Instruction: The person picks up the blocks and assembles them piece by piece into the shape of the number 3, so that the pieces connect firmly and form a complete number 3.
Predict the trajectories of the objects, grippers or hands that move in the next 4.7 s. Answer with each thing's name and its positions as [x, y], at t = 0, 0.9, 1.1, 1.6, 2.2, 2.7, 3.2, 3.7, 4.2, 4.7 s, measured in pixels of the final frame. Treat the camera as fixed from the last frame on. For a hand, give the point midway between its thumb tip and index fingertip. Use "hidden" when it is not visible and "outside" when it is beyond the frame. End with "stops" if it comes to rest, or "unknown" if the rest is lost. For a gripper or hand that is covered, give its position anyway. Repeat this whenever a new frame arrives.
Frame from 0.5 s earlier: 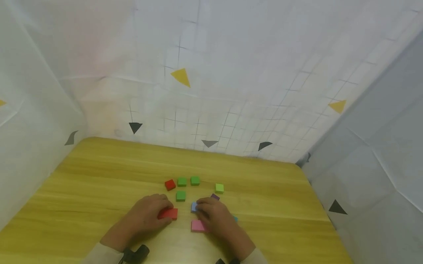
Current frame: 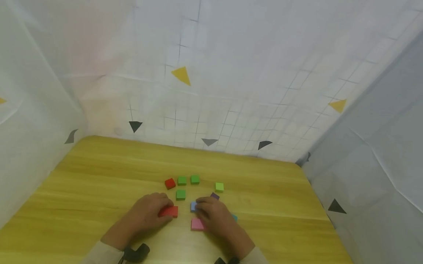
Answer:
light blue square block: [194, 207] [192, 209] [191, 209] [189, 210] stops
left hand: [176, 213] [179, 211] [180, 211] [181, 212] [182, 211] stops

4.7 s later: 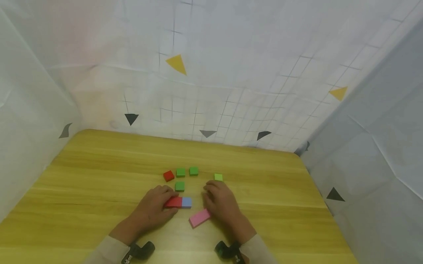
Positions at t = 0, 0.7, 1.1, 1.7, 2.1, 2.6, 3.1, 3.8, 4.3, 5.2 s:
purple square block: hidden [212, 190] [211, 191] [208, 190] [206, 189] [205, 190] [201, 191] [198, 192] [198, 192] [193, 193]

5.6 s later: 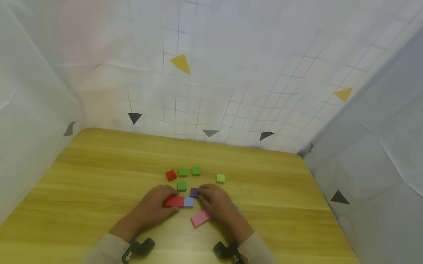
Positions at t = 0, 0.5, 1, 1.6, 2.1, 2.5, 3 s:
right hand: [202, 194] [201, 194] [203, 193] [207, 191] [211, 187] [215, 184] [221, 179]

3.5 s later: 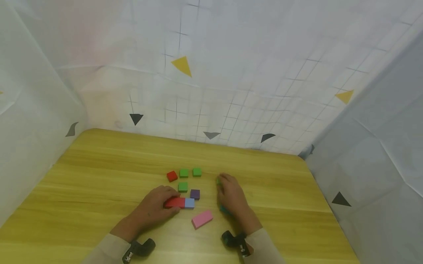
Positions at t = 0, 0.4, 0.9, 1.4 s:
lime green square block: [219, 181] [217, 184] [214, 187] [212, 190]
right hand: [223, 181] [222, 184] [218, 187] [216, 191]

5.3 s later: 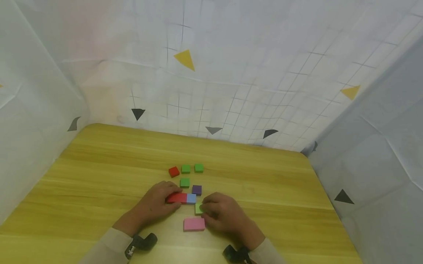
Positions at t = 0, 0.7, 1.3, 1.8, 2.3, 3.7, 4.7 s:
right hand: [206, 214] [204, 214] [204, 214] [204, 213] [205, 211] [214, 184] [209, 177]

